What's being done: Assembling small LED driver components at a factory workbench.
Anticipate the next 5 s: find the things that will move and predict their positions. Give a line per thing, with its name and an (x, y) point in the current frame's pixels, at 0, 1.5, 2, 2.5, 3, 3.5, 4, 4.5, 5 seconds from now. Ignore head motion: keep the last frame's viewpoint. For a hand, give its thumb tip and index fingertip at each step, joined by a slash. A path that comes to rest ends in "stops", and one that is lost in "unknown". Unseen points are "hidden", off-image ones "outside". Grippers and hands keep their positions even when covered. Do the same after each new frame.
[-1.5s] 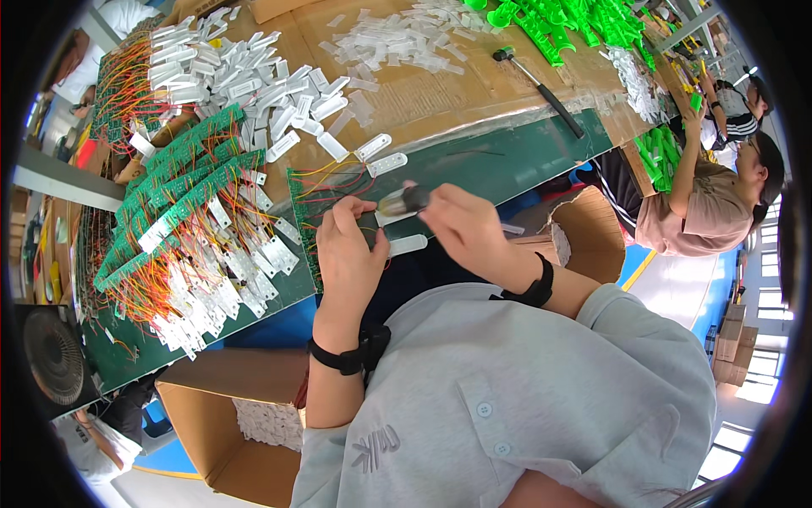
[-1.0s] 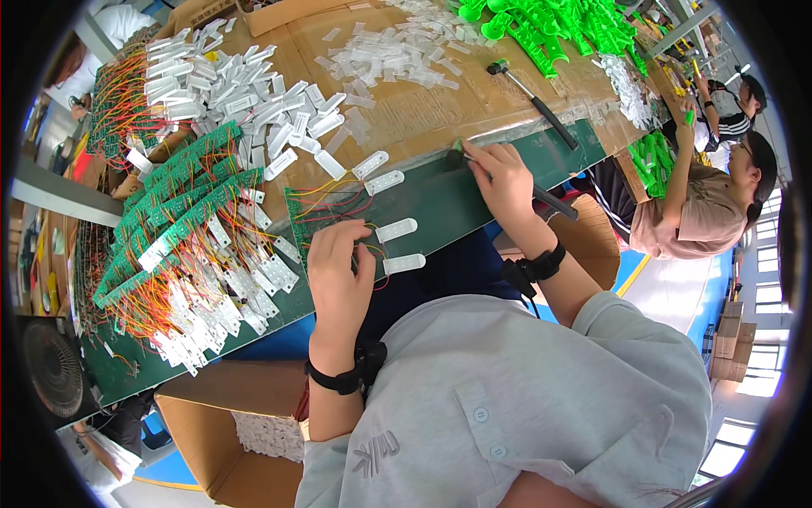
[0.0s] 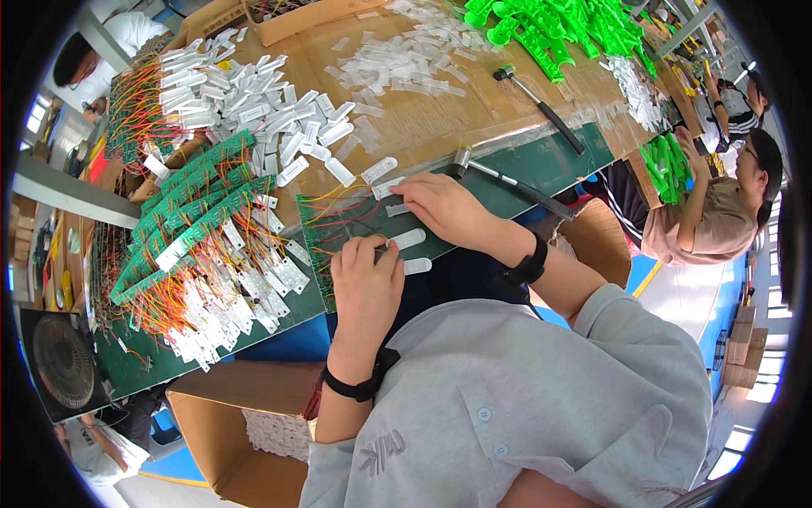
small mallet with black handle: (511, 183) (511, 183) (511, 183) (509, 185) (441, 216) (453, 210) (447, 221) (462, 201) (433, 198)
left hand: (395, 264)/(394, 248) (381, 235)/(377, 198) (382, 236)/(380, 209) (384, 235)/(387, 218) (384, 236)/(387, 219) unknown
right hand: (408, 209)/(402, 199) (406, 220)/(402, 209) (406, 227)/(403, 213) (464, 172)/(469, 160) (443, 223)/(435, 203) (455, 219)/(449, 200) (448, 228)/(438, 209) (440, 215)/(451, 191) (421, 218)/(426, 196)

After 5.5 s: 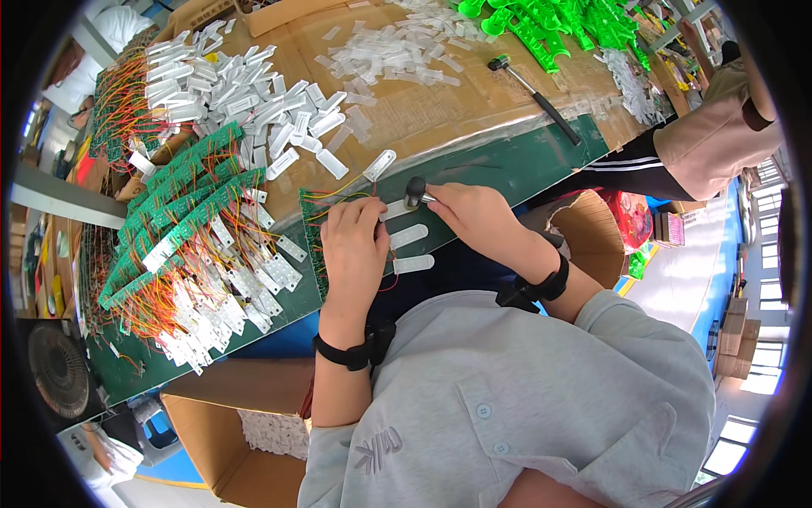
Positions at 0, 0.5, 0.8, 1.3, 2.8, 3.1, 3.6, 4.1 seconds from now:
small mallet with black handle: (436, 202) (437, 199) (412, 213) (447, 183) hidden (517, 158) stops
translucent plastic cover: hidden hidden hidden hidden (419, 112) (381, 165) (381, 166) hidden
left hand: (380, 227)/(381, 209) (380, 227)/(379, 210) (379, 228)/(373, 201) (375, 231)/(366, 192) (381, 233)/(377, 204) (380, 228)/(377, 200) (382, 220)/(378, 192) (384, 216)/(376, 188)
right hand: (433, 205)/(429, 191) (429, 207)/(420, 182) (409, 221)/(397, 196) (428, 194)/(421, 163) (416, 119)/(419, 112) (401, 166)/(397, 157) (391, 190)/(390, 185) (382, 168)/(389, 149)

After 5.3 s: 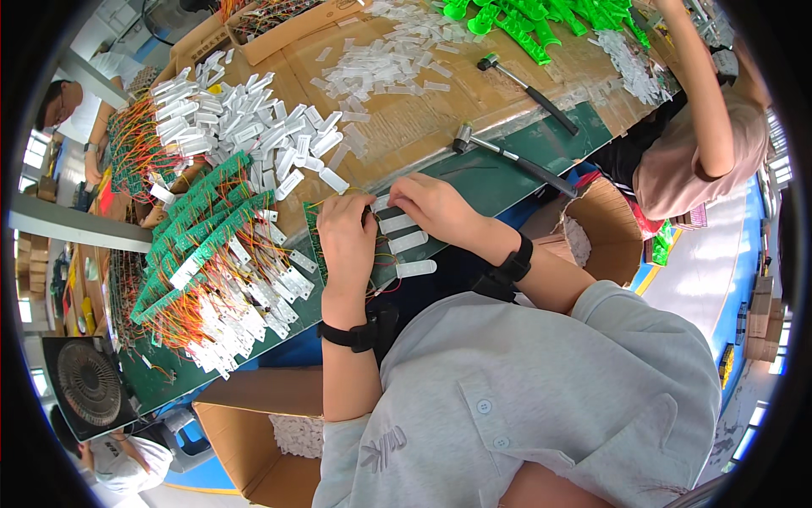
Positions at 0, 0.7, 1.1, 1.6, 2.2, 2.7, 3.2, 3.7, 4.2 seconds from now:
small mallet with black handle: (513, 156) (513, 156) (513, 156) (513, 156) (513, 156) (513, 156) (486, 156) (429, 182) (418, 195)
right hand: (397, 203)/(398, 198) (387, 204)/(378, 193) (401, 201)/(397, 189) (399, 202)/(395, 193) (396, 203)/(395, 195) (398, 204)/(396, 198) (470, 151)/(475, 145) (423, 190)/(418, 176) (415, 203)/(405, 186)

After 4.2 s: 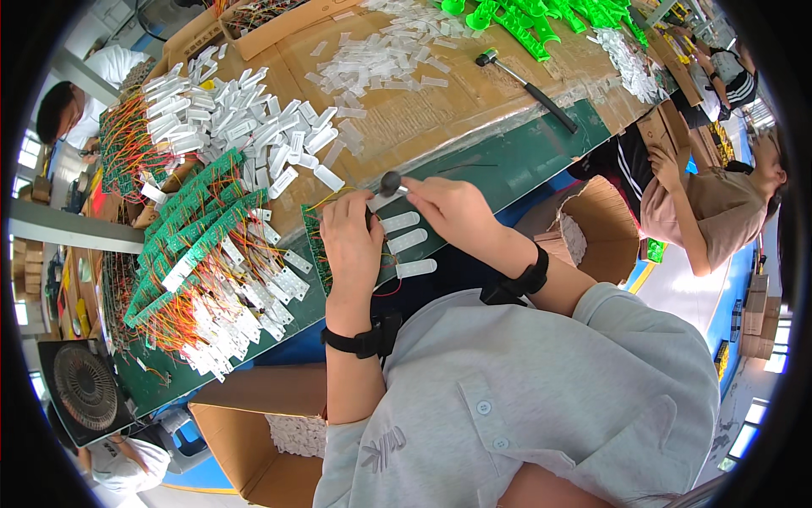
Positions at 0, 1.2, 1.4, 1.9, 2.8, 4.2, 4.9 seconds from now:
small mallet with black handle: (416, 193) (480, 176) stops
green circuit board strip with four wired white LED modules: (321, 250) (321, 250) (327, 252) (341, 245) outside outside outside
left hand: (371, 219)/(368, 196) (337, 231)/(331, 217) (322, 275)/(306, 274) (323, 259)/(309, 240) outside outside (249, 136)/(261, 132)
right hand: (412, 201)/(402, 183) (418, 197)/(406, 176) (380, 232)/(374, 206) (473, 164)/(472, 151) (458, 185)/(463, 178) (457, 193)/(461, 184) (465, 182)/(469, 175)

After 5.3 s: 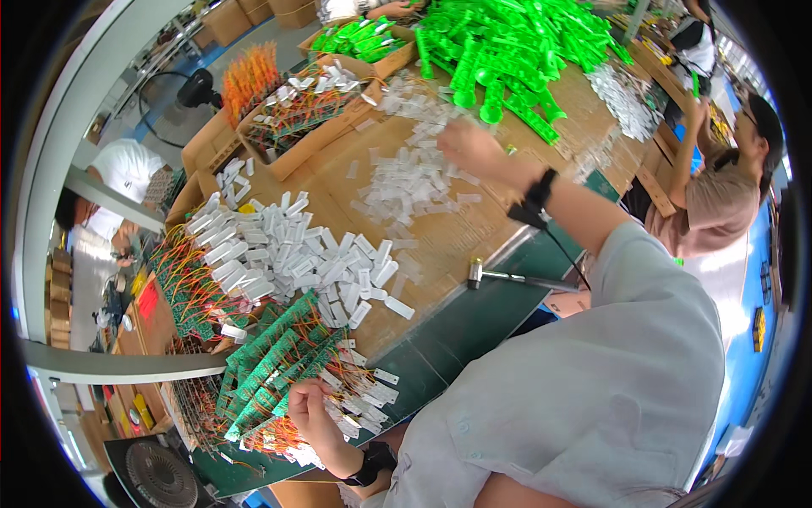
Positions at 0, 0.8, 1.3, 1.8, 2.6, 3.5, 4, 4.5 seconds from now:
white oblong plastic LED housing: hidden (443, 48) (397, 45) (297, 6) hidden hidden hidden hidden
bunch of translucent plastic covers: (412, 99) (412, 99) (412, 99) (412, 99) (395, 99) (394, 102) (414, 149) (409, 169)
left hand: (313, 385)/(318, 394) (286, 404)/(291, 408) (286, 417)/(292, 420) (286, 432)/(295, 437) (286, 436)/(294, 438) (284, 426)/(295, 431) (284, 420)/(293, 424) (291, 426)/(299, 429)
right hand: (444, 152)/(443, 150) (414, 28)/(411, 26) (372, 15)/(361, 20) outside (406, 118)/(407, 112) (398, 94)/(404, 80) (415, 134)/(415, 135) (418, 84)/(418, 71)

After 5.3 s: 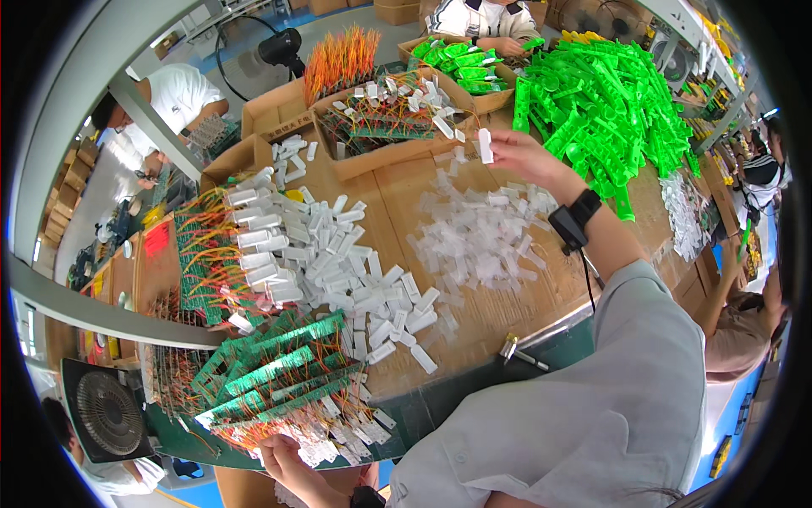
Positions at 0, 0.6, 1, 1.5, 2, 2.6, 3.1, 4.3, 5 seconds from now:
white oblong plastic LED housing: (486, 146) (449, 233) (439, 220) (545, 63) hidden hidden hidden hidden hidden
left hand: (272, 438)/(281, 444) (270, 467)/(280, 473) (266, 459)/(277, 466) (255, 451)/(264, 460) (262, 453)/(271, 462) (259, 454)/(268, 460) (266, 439)/(276, 443) (276, 439)/(284, 447) (275, 439)/(284, 447)
right hand: (489, 146)/(474, 138) (455, 216)/(443, 223) (464, 215)/(449, 201) (587, 147)/(611, 165) unknown

